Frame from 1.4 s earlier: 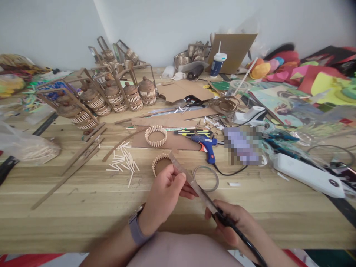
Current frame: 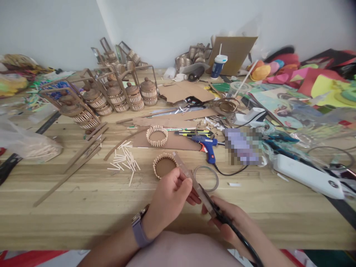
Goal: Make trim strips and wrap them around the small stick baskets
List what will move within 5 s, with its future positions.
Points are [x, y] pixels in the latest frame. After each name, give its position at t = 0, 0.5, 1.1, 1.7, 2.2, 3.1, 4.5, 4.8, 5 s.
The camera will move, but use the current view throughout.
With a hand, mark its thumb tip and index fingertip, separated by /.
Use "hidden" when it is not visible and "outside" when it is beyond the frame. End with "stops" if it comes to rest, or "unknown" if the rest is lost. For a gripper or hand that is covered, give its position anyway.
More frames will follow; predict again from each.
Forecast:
black-handled scissors: [224, 219] [222, 217] [222, 216] [220, 215] [221, 214] [226, 215] [230, 220] [240, 226] [246, 215]
brown trim strip: [194, 184] [195, 183] [198, 189] [198, 189] [199, 188] [202, 183] [201, 188] [198, 185] [194, 180]
left hand: [194, 180]/[190, 186] [195, 180]/[191, 186] [198, 185]/[195, 191] [197, 186]/[196, 191] [201, 189]/[200, 194] [197, 171]/[193, 181] [195, 176]/[191, 185] [189, 171]/[188, 179] [186, 169]/[183, 179]
right hand: [223, 227]/[203, 217] [213, 224]/[205, 218] [219, 228]/[199, 212] [207, 221]/[205, 217] [220, 220]/[203, 215] [226, 225]/[208, 215] [216, 227]/[197, 199] [247, 240]/[202, 201] [238, 218]/[214, 207]

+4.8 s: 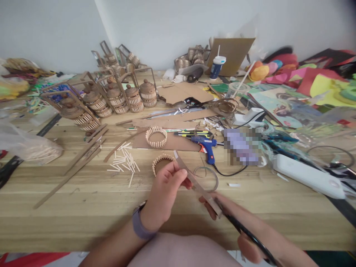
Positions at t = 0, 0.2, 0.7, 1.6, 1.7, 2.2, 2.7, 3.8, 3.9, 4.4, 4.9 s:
black-handled scissors: [239, 226] [245, 215] [236, 220] [218, 210] [217, 210] [218, 213] [218, 213] [220, 213] [220, 211] [218, 211] [217, 213]
brown trim strip: [197, 185] [192, 180] [188, 172] [190, 172] [190, 172] [192, 173] [190, 175] [192, 177] [194, 179] [195, 179] [194, 184]
left hand: [188, 171]/[187, 180] [185, 170]/[182, 180] [193, 180]/[191, 190] [197, 187]/[196, 195] [197, 186]/[195, 195] [197, 180]/[194, 188] [193, 174]/[190, 182] [196, 180]/[192, 187] [198, 182]/[194, 188] [200, 183]/[196, 190] [192, 172]/[188, 180]
right hand: [245, 241]/[202, 201] [237, 218]/[213, 208] [221, 226]/[212, 215] [202, 210]/[205, 193] [201, 209]/[206, 199] [221, 220]/[207, 201] [222, 226]/[207, 201] [211, 224]/[209, 211] [210, 222]/[209, 212] [213, 218]/[206, 210] [203, 213]/[214, 218]

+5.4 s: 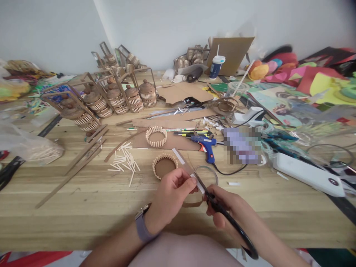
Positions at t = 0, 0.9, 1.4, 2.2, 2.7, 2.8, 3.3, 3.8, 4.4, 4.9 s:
brown trim strip: [199, 188] [198, 188] [203, 195] [205, 197] [208, 204] [208, 204] [208, 206] [209, 211] [211, 213] [212, 219]
left hand: [196, 178]/[193, 185] [198, 179]/[192, 187] [208, 188]/[200, 194] [197, 174]/[194, 185] [204, 183]/[200, 191] [204, 182]/[200, 191] [199, 177]/[196, 182] [194, 172]/[191, 183] [196, 174]/[193, 185] [199, 180]/[195, 189]
right hand: [204, 213]/[204, 205] [205, 213]/[206, 209] [211, 213]/[205, 207] [215, 220]/[212, 211] [214, 214]/[206, 206] [213, 210]/[206, 206] [215, 216]/[213, 211] [216, 218]/[209, 210] [214, 222]/[206, 207] [213, 216]/[205, 207]

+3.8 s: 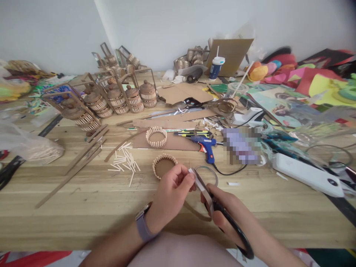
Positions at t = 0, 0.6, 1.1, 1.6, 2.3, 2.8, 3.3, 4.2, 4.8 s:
black-handled scissors: [220, 209] [221, 211] [221, 210] [233, 201] [243, 194] stops
brown trim strip: [209, 211] [210, 213] [212, 219] [180, 187] [140, 180] [136, 168] [182, 175] [180, 176] [180, 168]
thin brown offcut sliver: hidden hidden hidden [189, 174] [179, 170] [201, 201] outside hidden hidden
left hand: [193, 172]/[191, 183] [196, 174]/[193, 184] [199, 180]/[195, 189] [165, 162]/[164, 173] [122, 162]/[120, 177] [105, 142]/[104, 162] [168, 158]/[165, 172] [181, 177]/[180, 181] [161, 163]/[157, 174]

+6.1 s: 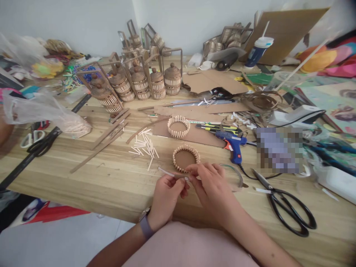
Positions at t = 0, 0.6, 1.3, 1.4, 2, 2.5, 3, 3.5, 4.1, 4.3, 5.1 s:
brown trim strip: [192, 179] [191, 178] [193, 177] [193, 176] [194, 178] [199, 179] [189, 178] [190, 180] [194, 177] [208, 170] [231, 140]
white tape backing piece: hidden hidden hidden hidden hidden hidden [186, 174] [189, 177] [191, 172] [201, 156] hidden
left hand: [186, 179]/[187, 182] [185, 180]/[186, 188] [189, 180]/[189, 188] [191, 181]/[190, 188] [187, 178]/[185, 184] [190, 179]/[190, 187] [190, 182]/[188, 184] [184, 179]/[183, 182] [186, 172]/[184, 174] [195, 155]/[194, 158] [224, 145]/[229, 147]
right hand: [194, 174]/[187, 174] [192, 176]/[190, 181] [194, 178]/[190, 183] [195, 178]/[192, 185] [225, 175]/[224, 179] [232, 198]/[230, 198] [195, 176]/[196, 183] [198, 175]/[199, 183] [199, 172]/[200, 182] [208, 159]/[209, 170] [250, 134]/[237, 142]

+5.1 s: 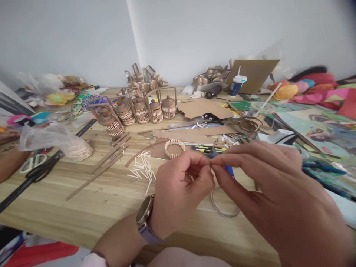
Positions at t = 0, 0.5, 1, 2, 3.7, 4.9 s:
brown trim strip: [210, 168] [185, 202] [179, 212] [202, 167] [160, 163] [191, 211]
small round stick basket: [182, 181] [182, 181] [182, 181] [182, 181] [182, 181] [194, 201]
left hand: [207, 171]/[210, 173] [196, 161]/[199, 164] [193, 167]/[195, 171] [197, 171]/[200, 174] [149, 151]/[152, 167] [180, 182]/[181, 179]
right hand: [220, 164]/[214, 169] [203, 157]/[200, 164] [201, 163]/[199, 172] [208, 170]/[204, 174] [250, 210]/[251, 192] [193, 200]/[199, 209]

